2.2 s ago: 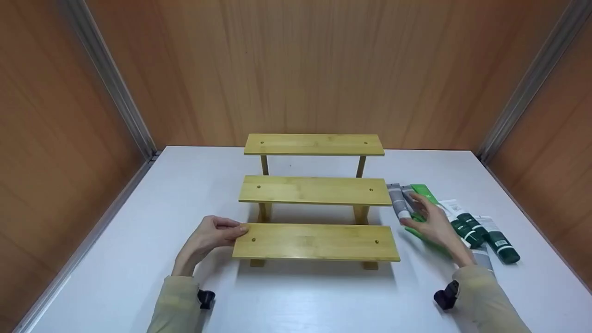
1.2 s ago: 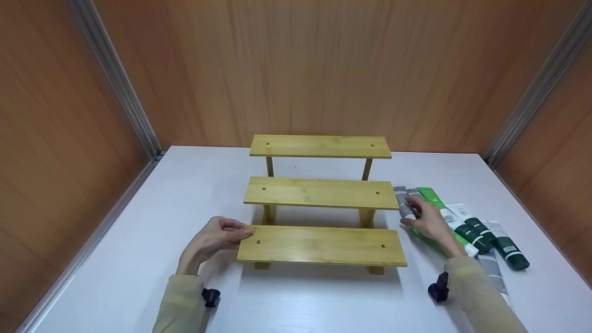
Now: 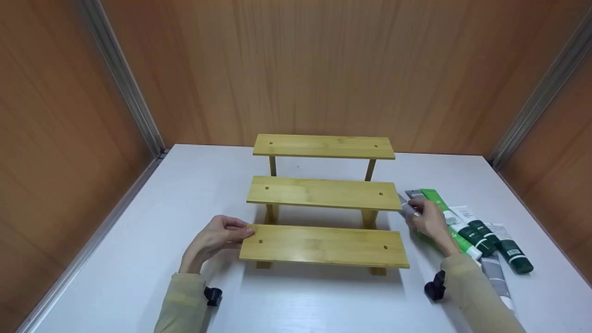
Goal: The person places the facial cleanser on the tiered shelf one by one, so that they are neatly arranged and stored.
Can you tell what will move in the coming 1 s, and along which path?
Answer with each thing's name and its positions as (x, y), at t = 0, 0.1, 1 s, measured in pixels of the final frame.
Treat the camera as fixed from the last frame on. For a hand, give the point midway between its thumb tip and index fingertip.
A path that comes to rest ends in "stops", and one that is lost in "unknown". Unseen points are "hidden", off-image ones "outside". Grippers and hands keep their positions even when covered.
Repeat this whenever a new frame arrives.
gray cleanser tube with white cap: (407, 208) (407, 207) (410, 185)
right hand: (406, 209) (407, 209) (413, 193)

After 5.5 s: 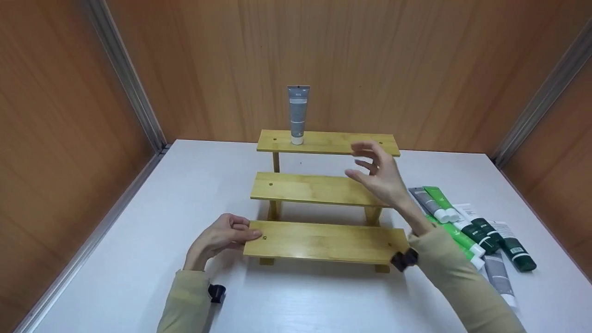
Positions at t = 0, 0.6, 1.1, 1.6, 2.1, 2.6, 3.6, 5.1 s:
bright green cleanser tube: hidden (446, 243) (446, 243) (445, 256) (444, 257) (444, 255) (440, 221) (395, 162)
right hand: (346, 159) (443, 236) (449, 252) (450, 256) (448, 263) (446, 259) (445, 230) (393, 169)

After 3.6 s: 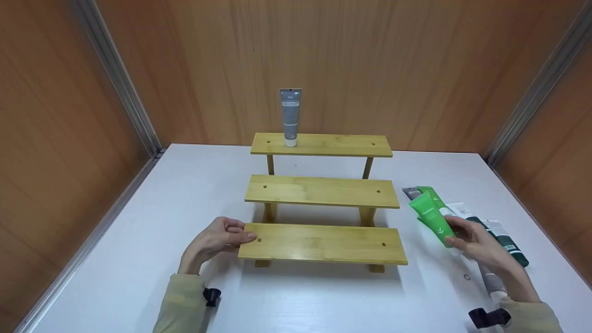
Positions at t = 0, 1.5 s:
bright green cleanser tube: (433, 220) (387, 162)
right hand: (438, 229) (385, 169)

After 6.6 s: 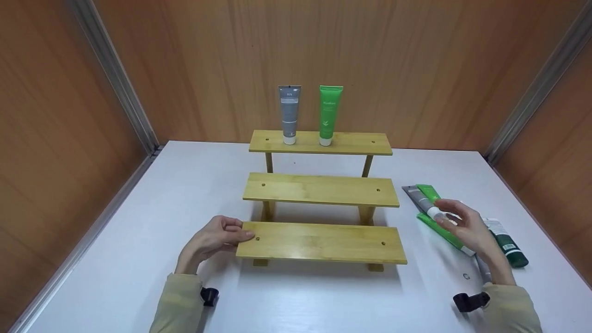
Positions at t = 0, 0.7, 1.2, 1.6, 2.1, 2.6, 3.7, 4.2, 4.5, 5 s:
gray cleanser tube with white cap: (422, 202) (422, 202) (419, 202) (416, 202) (409, 206) (414, 225) (415, 239) (414, 237) (416, 235) (420, 227)
right hand: (432, 210) (422, 214) (419, 214) (412, 216) (406, 225) (417, 241) (421, 247) (422, 245) (425, 244) (426, 239)

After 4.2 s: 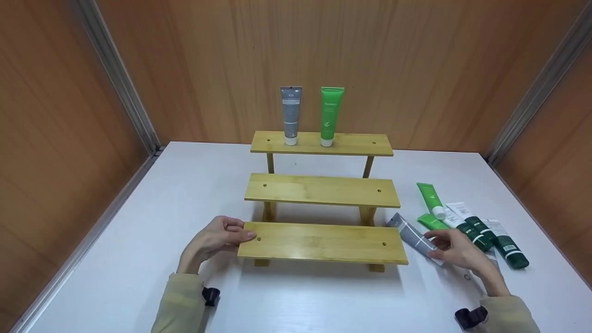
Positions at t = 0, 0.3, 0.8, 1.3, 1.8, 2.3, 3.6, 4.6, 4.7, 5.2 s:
gray cleanser tube with white cap: (414, 238) (417, 235) (420, 228) (422, 214) (424, 203) (421, 189) (398, 134) (378, 119) stops
right hand: (422, 246) (425, 244) (427, 240) (426, 230) (422, 217) (417, 200) (386, 147) (368, 134) stops

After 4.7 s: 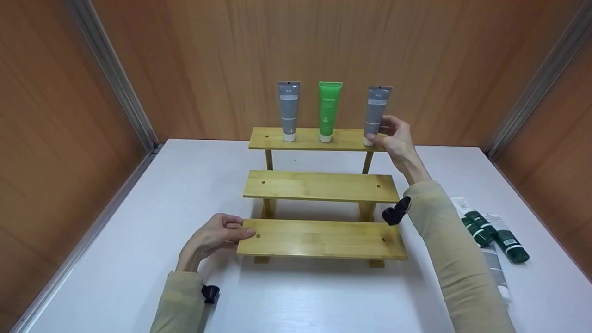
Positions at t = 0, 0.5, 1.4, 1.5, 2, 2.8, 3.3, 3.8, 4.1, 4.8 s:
bright green cleanser tube: (437, 224) (437, 224) (437, 224) (437, 224) (437, 224) (437, 224) (445, 229) (447, 228) (447, 233) (449, 242)
right hand: (366, 129) (365, 126) (365, 126) (368, 127) (388, 148) (446, 222) (445, 233) stops

